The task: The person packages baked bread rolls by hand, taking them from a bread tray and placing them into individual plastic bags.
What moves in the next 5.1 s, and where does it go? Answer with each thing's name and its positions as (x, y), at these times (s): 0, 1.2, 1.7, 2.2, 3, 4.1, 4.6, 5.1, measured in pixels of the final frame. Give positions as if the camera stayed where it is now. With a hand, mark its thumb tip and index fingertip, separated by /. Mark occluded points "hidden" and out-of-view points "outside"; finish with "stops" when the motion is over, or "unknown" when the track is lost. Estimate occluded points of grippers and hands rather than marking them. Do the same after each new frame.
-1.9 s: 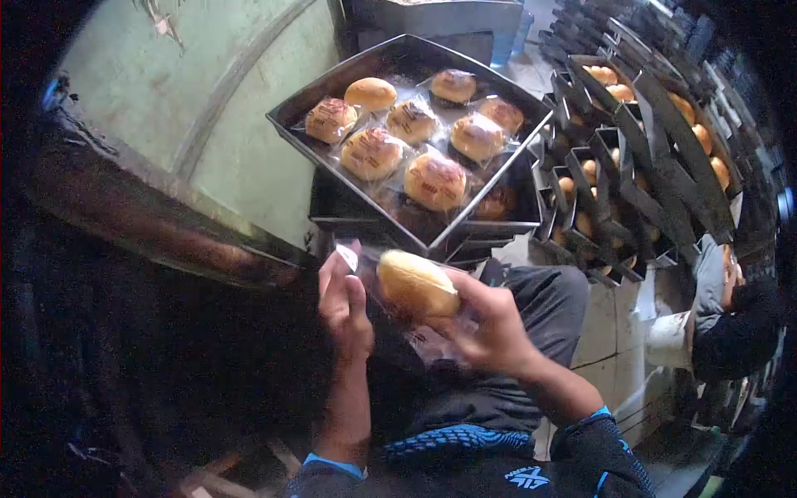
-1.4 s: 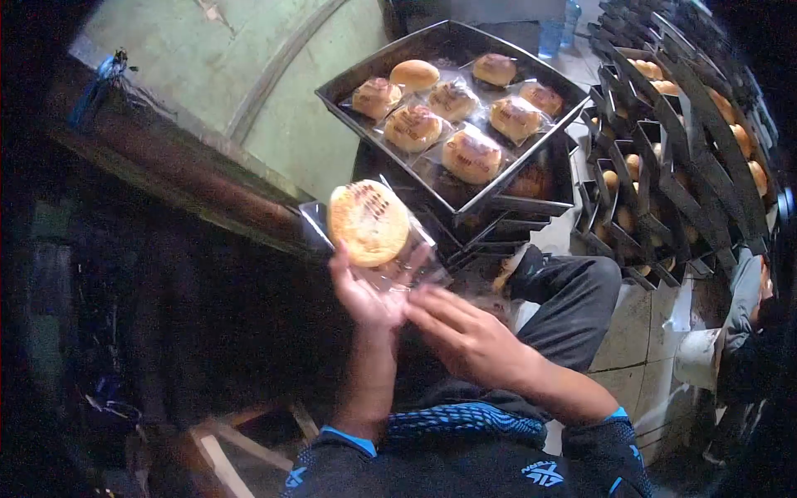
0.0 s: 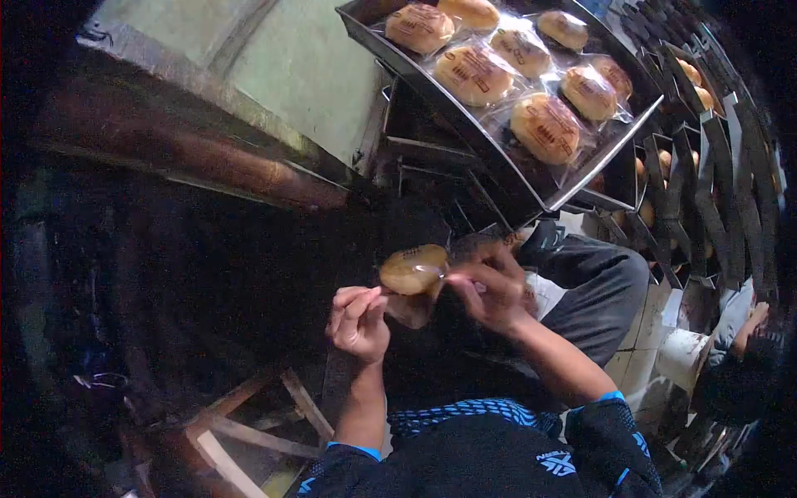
golden bread roll: (413, 269) (513, 72) outside stops
golden bread roll: (470, 11) (470, 11) (470, 11) (470, 11) (480, 13) (421, 235) (396, 241) (468, 321)
clear printed plastic bag: (413, 275) (513, 74) outside stops
clear printed plastic bag: hidden hidden (494, 308) (528, 296) (446, 249) (415, 238) (389, 256) (463, 315)
left hand: (383, 291)/(379, 289) (360, 275)/(368, 271) (495, 305)/(498, 299) (501, 283)/(498, 268) (384, 217)/(384, 219) (369, 252)/(418, 206) (353, 250)/(405, 217) (422, 317)/(419, 310)
right hand: (449, 275)/(455, 269) (556, 39)/(557, 35) (514, 306)/(508, 293) (609, 285)/(611, 272) (437, 2)/outside (496, 368)/(480, 354) (553, 459)/(544, 456) (521, 305)/(519, 297)

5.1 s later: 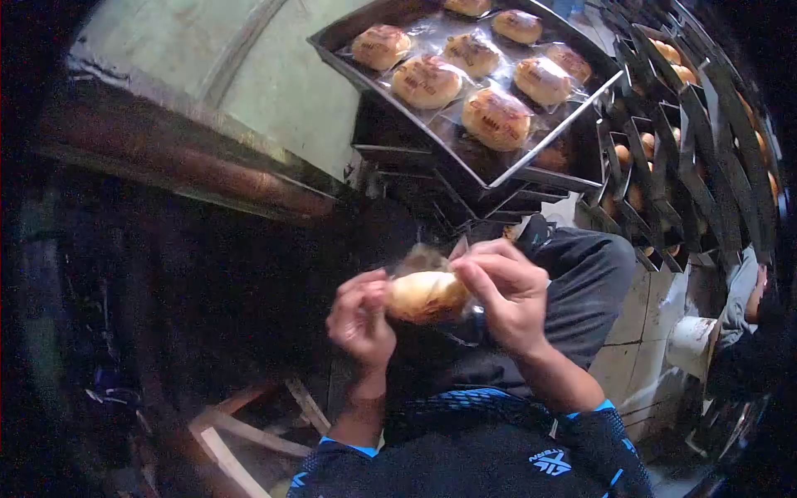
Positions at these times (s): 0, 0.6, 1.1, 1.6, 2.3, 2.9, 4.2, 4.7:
golden bread roll: (426, 296) (389, 251) (394, 306) (428, 161) (434, 13) stops
clear printed plastic bag: (426, 294) (394, 251) (395, 308) (428, 172) (434, 13) stops
left hand: (378, 290)/(378, 285) (355, 236)/(355, 239) (350, 323)/(354, 329) (314, 285)/(327, 281) (303, 459)/(209, 365) (638, 417)/(648, 377) (703, 319)/(714, 315) (624, 233)/(625, 222)
right hand: (460, 271)/(458, 264) (388, 216)/(391, 214) (463, 278)/(463, 283) (410, 93)/(414, 79) (633, 319)/(634, 317) (581, 332)/(580, 330) (768, 277)/(760, 258) (585, 257)/(588, 250)

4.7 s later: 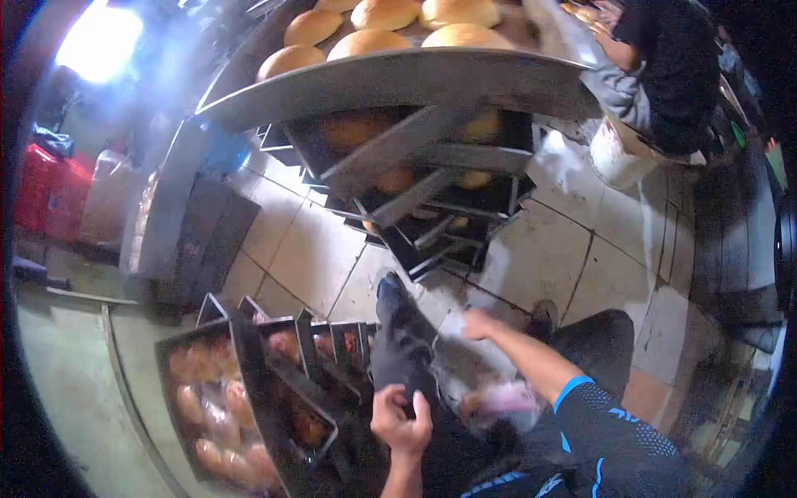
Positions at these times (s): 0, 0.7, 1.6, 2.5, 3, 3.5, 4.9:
golden bread roll: hidden hidden hidden (491, 3) (626, 97) stops
golden bread roll: hidden hidden hidden (408, 12) (592, 133) stops
bundle of flat plastic bags: (501, 402) (501, 402) (501, 402) (501, 402) (501, 402) (531, 395) (540, 429)
stack of metal trays of plain rolls: (411, 131) (411, 131) (414, 149) (444, 137) (484, 185) stops
left hand: (417, 394)/(403, 391) (399, 406)/(389, 407) (386, 389)/(379, 392) (394, 382)/(387, 384) (416, 386)/(399, 382) (522, 410)/(509, 379) (526, 407)/(519, 391)
right hand: (463, 327)/(461, 311) (472, 349)/(476, 353) (423, 308)/(427, 286) (445, 303)/(451, 282) (509, 322)/(506, 314) (532, 369)/(521, 372) (573, 401)/(576, 391)

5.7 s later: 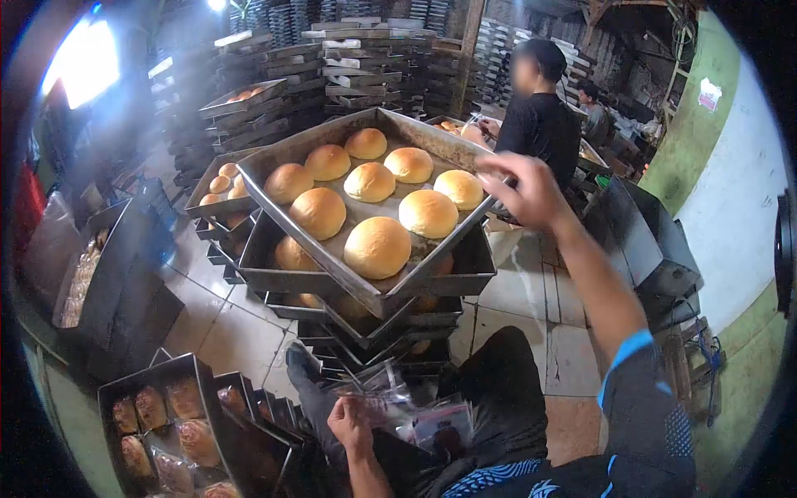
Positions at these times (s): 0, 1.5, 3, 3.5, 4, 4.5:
golden bread roll: (458, 188) (393, 393) (410, 431) (358, 432) (388, 455) (378, 419)
clear printed plastic bag: (380, 398) (372, 393) (417, 432) (368, 442) (388, 458) (378, 419)
left hand: (345, 397)/(357, 403) (419, 409)/(365, 373) (378, 449)/(367, 442) (342, 453)/(340, 452) (366, 478)/(368, 479) (321, 443)/(326, 439)
right hand: (485, 183)/(486, 176) (443, 430)/(423, 418) (409, 413)/(406, 409) (376, 423)/(379, 419) (409, 431)/(417, 438) (419, 423)/(398, 371)

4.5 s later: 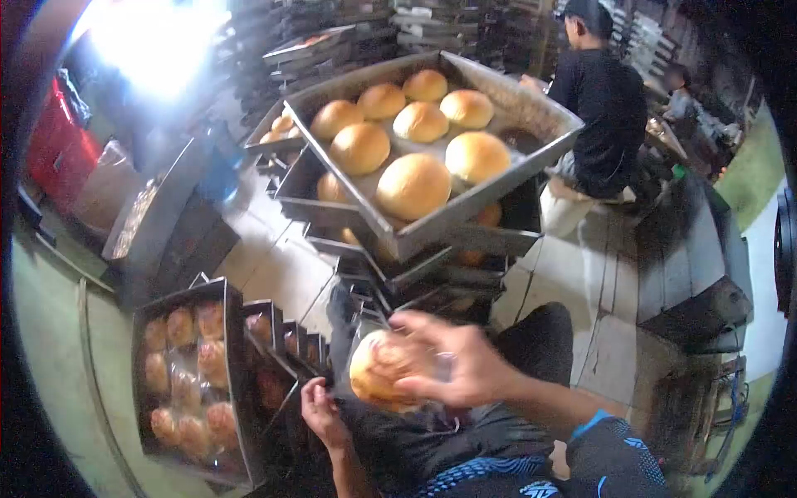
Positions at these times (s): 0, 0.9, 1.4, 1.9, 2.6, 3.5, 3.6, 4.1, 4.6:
golden bread roll: (389, 370) (517, 118) stops
golden bread roll: (478, 157) (478, 157) (478, 157) (493, 124) (414, 384) (358, 354) (382, 355) (377, 378) (358, 357)
clear printed plastic bag: (391, 370) (517, 118) stops
clear printed plastic bag: hidden (468, 362) (391, 340) (365, 348) (361, 367) (361, 366) (390, 371) (380, 392) (359, 358)
left hand: (324, 382)/(331, 379) (455, 369)/(452, 361) (363, 333)/(368, 335) (335, 337)/(341, 333) (337, 424)/(358, 332) (330, 363)/(358, 336) (353, 368)/(374, 345) (347, 396)/(343, 395) (332, 368)/(333, 370)
right hand: (411, 384)/(405, 322) (498, 346)/(496, 339) (474, 127)/(497, 135) (511, 134)/(497, 124) (456, 421)/(432, 409) (448, 436)/(444, 427) (431, 394)/(432, 382) (408, 368)/(406, 362) (370, 331)/(380, 341)

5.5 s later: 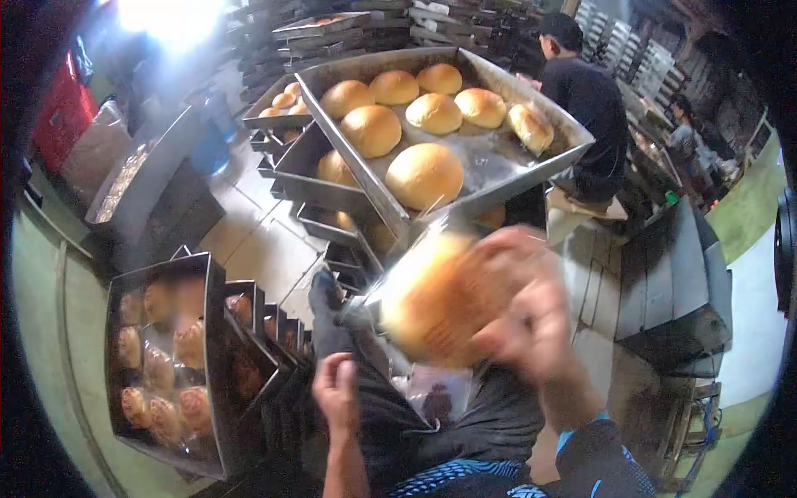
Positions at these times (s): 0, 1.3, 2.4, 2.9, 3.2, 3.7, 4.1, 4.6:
golden bread roll: (442, 299) hidden (486, 145) (486, 145) (486, 145) (486, 145) (486, 145) hidden
golden bread roll: (425, 176) (425, 176) (419, 363) (403, 353) (423, 364) (362, 353) (341, 345) (354, 389)
clear printed plastic bag: (433, 299) hidden (486, 145) (486, 145) (486, 145) (486, 145) (486, 145) hidden
clear printed plastic bag: hidden (389, 331) (387, 345) (389, 364) (400, 372) (362, 367) (347, 347) (357, 395)
left hand: (353, 364)/(354, 357) (352, 329)/(359, 326) (378, 381)/(386, 326) (347, 347)/(369, 319) (361, 368)/(383, 349) (333, 382)/(329, 377) (322, 353)/(321, 356) (326, 410)/(330, 413)
right hand: (463, 322)/(473, 267) (429, 136)/(455, 149) (431, 413)/(406, 380) (445, 459)/(442, 454) (427, 387)/(432, 372) (397, 358)/(400, 354) (363, 325)/(371, 333) (392, 383)/(394, 376)

